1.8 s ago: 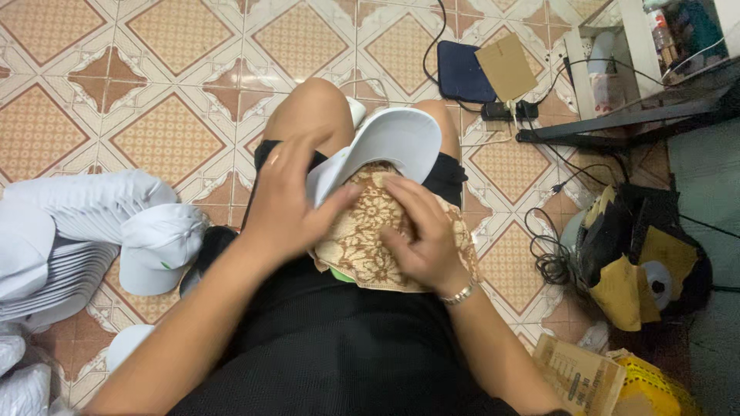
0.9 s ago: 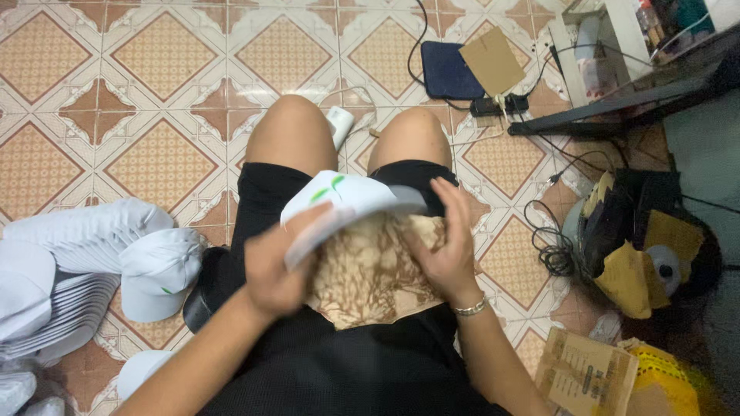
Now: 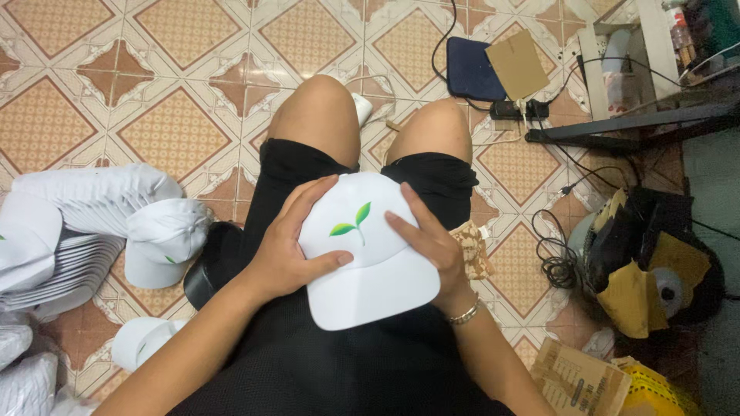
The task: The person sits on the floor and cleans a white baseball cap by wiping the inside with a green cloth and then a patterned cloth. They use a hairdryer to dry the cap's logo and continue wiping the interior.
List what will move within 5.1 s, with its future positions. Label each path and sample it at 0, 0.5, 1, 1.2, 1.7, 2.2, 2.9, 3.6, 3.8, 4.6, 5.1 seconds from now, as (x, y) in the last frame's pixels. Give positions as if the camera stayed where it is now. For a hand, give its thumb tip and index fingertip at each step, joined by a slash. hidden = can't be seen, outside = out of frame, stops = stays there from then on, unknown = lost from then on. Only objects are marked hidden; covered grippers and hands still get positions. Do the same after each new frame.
white baseball cap with green sprout logo: (365, 245) (367, 254) (363, 246) (329, 244) (297, 257) (292, 279) (295, 298) (292, 272) (293, 270) (295, 290) (292, 287)
brown and cream patterned cloth: (471, 248) (476, 250) (487, 252) (393, 292) (373, 257) (366, 264) (373, 261) (359, 257) (358, 253) (376, 256) (363, 258)
left hand: (348, 262)/(335, 181) (347, 269)/(335, 189) (330, 249)/(314, 184) (311, 251)/(310, 205) (277, 188)/(308, 200) (338, 214)/(337, 194) (316, 225)/(320, 209) (364, 186)/(362, 187) (369, 183)/(366, 186) (370, 204)/(368, 193) (348, 208)/(368, 186)
right hand: (386, 250)/(390, 209) (390, 249)/(378, 226) (401, 226)/(408, 196) (379, 227)/(394, 189) (373, 202)/(390, 159) (366, 236)/(366, 205) (360, 208)/(376, 171) (359, 235)/(349, 208) (371, 221)/(365, 205) (369, 211)/(371, 187) (376, 192)/(381, 185)

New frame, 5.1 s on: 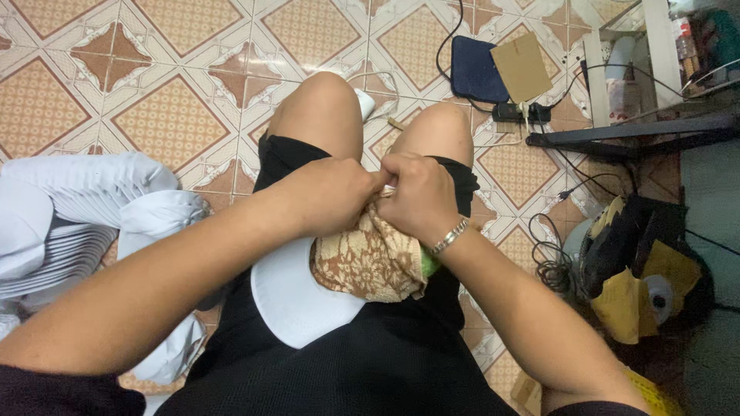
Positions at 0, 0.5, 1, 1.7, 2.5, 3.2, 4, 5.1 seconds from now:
white baseball cap with green sprout logo: (298, 284) (379, 226) (379, 197) (375, 79) outside (201, 61) outside outside
brown and cream patterned cloth: (370, 257) (418, 283) hidden hidden hidden hidden hidden hidden
white handheld steamer (hairdryer-like): (365, 104) (365, 104) hidden hidden hidden hidden outside outside
left hand: (356, 207)/(376, 185) (335, 183)/(336, 184) (293, 194)/(348, 162) (287, 51)/(352, 42) outside outside outside outside
right hand: (384, 192)/(389, 184) (454, 223)/(460, 223) (411, 154)/(424, 157) (372, 54)/(386, 23) (338, 122)/(346, 121) (342, 131)/(349, 120) (517, 0)/outside (488, 13)/(452, 3)

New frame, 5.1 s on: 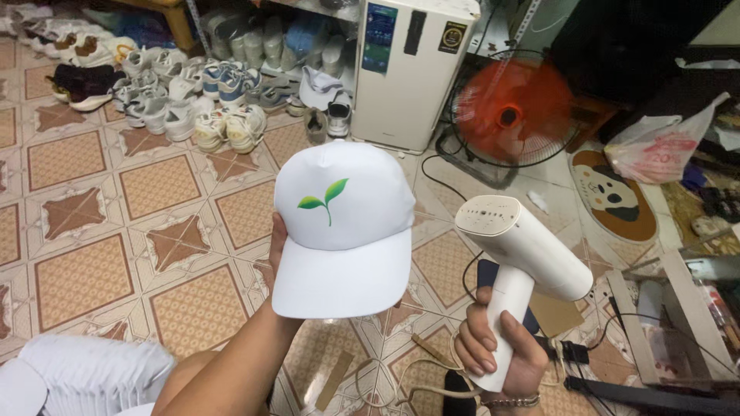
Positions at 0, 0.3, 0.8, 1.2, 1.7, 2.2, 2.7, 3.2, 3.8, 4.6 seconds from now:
white baseball cap with green sprout logo: (342, 228) (339, 226) (340, 229) (343, 235) (353, 238) (353, 248) (350, 251) (345, 246) (344, 246) (347, 233)
white handheld steamer (hairdryer-like): (518, 263) (505, 256) (499, 260) (485, 267) (461, 278) (482, 271) (490, 265) (474, 265) (473, 270) (448, 276)
left hand: (274, 215)/(323, 197) (271, 217)/(327, 201) (274, 215)/(315, 198) (279, 218)/(318, 200) (303, 228)/(336, 211) (298, 229)/(333, 217) (298, 224)/(330, 213) (296, 221)/(329, 211) (294, 221)/(325, 209) (323, 236)/(306, 200)
right hand: (512, 316)/(481, 298) (509, 311)/(478, 296) (477, 308)/(458, 290) (462, 317)/(451, 298) (445, 328)/(452, 299) (459, 320)/(454, 308) (462, 316)/(454, 304) (455, 321)/(447, 311) (450, 324)/(441, 314) (435, 334)/(442, 315)

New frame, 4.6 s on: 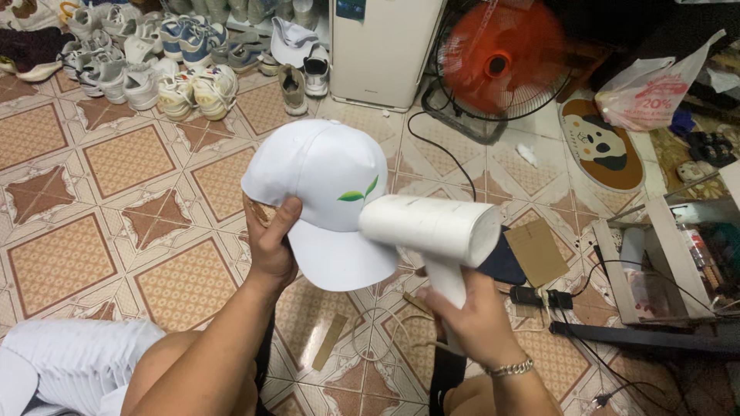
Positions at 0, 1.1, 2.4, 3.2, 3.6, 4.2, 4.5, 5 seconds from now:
white baseball cap with green sprout logo: (324, 199) (339, 221) (337, 218) (332, 214) (346, 228) (324, 217) (308, 224) (297, 199)
brown and cream patterned cloth: (261, 211) hidden hidden hidden hidden hidden hidden (350, 261)
white handheld steamer (hairdryer-like): (434, 237) (477, 219) (479, 221) (466, 223) (482, 223) (460, 239) (464, 234) (495, 220)
left hand: (296, 203)/(277, 167) (281, 196)/(319, 190) (287, 188)/(323, 187) (284, 187)/(317, 183) (295, 198)/(321, 192) (275, 190)/(306, 187) (280, 192)/(309, 188) (296, 200)/(322, 194)
right hand: (421, 295)/(429, 276) (451, 270)/(442, 260) (452, 275)/(444, 267) (447, 278)/(441, 269) (460, 277)/(448, 266) (449, 294)/(438, 282) (447, 289)/(437, 277) (457, 268)/(451, 262)

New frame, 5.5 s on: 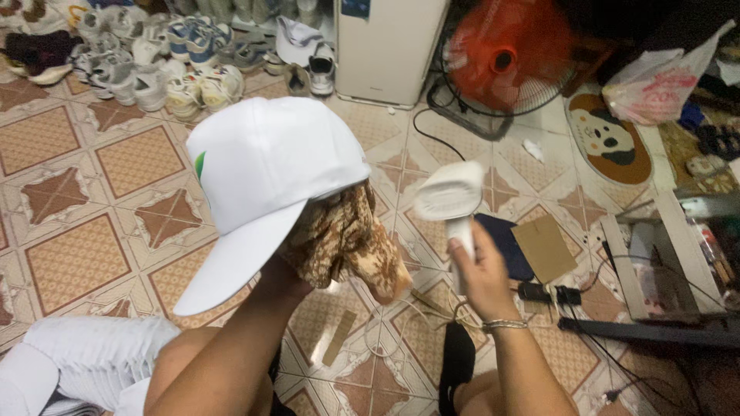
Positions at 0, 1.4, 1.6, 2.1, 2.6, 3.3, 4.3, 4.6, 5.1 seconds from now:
white baseball cap with green sprout logo: (268, 185) (386, 308) outside outside outside outside outside outside outside
brown and cream patterned cloth: (341, 240) hidden (427, 321) (405, 375) (417, 379) (431, 395) (425, 411) outside outside
green patterned cloth: hidden (348, 203) (350, 359) (357, 399) hidden hidden hidden hidden outside
white handheld steamer (hairdryer-like): (452, 202) hidden (393, 295) stops
left hand: (319, 213)/(339, 203) (346, 307)/(354, 282) (341, 377)/(347, 335) (334, 400)/(346, 371) outside outside outside outside outside
right hand: (452, 244)/(453, 226) (502, 308)/(470, 270) outside outside outside outside outside outside outside

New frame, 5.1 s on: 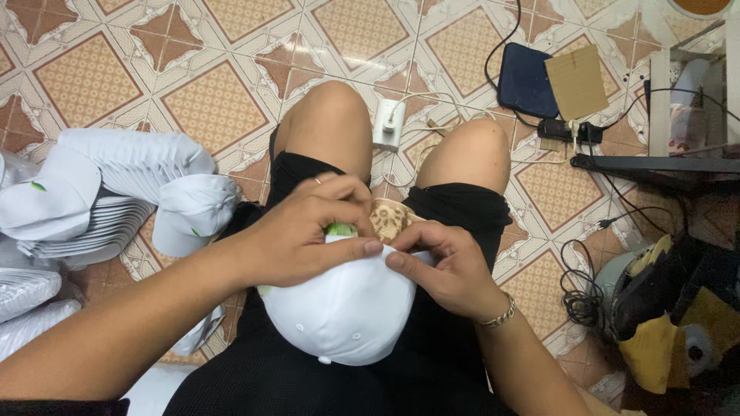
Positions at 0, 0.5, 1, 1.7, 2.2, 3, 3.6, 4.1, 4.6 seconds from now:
white baseball cap with green sprout logo: (341, 303) (337, 307) (339, 308) (339, 300) (341, 314) (404, 256) (446, 313) (458, 313) (431, 314)
brown and cream patterned cloth: (390, 220) (385, 226) hidden hidden hidden hidden (378, 262) (405, 254) (403, 241)
green patterned cloth: (340, 231) (261, 286) (261, 285) (262, 284) (265, 291) (375, 185) (444, 243) (461, 241) (457, 228)
left hand: (376, 255)/(366, 244) (378, 243)/(361, 266) (378, 254)/(368, 248) (369, 234)/(364, 248) (383, 250)/(364, 266) (293, 215)/(331, 192) (377, 340)/(357, 268) (410, 306)/(402, 270) (422, 297)/(418, 282)
right hand: (391, 261)/(393, 258) (384, 260)/(391, 255) (389, 262)/(387, 259) (393, 247)/(391, 252) (389, 269)/(377, 273) (473, 224)/(465, 226) (462, 221)/(456, 213) (522, 310)/(522, 265) (440, 292)/(449, 250)

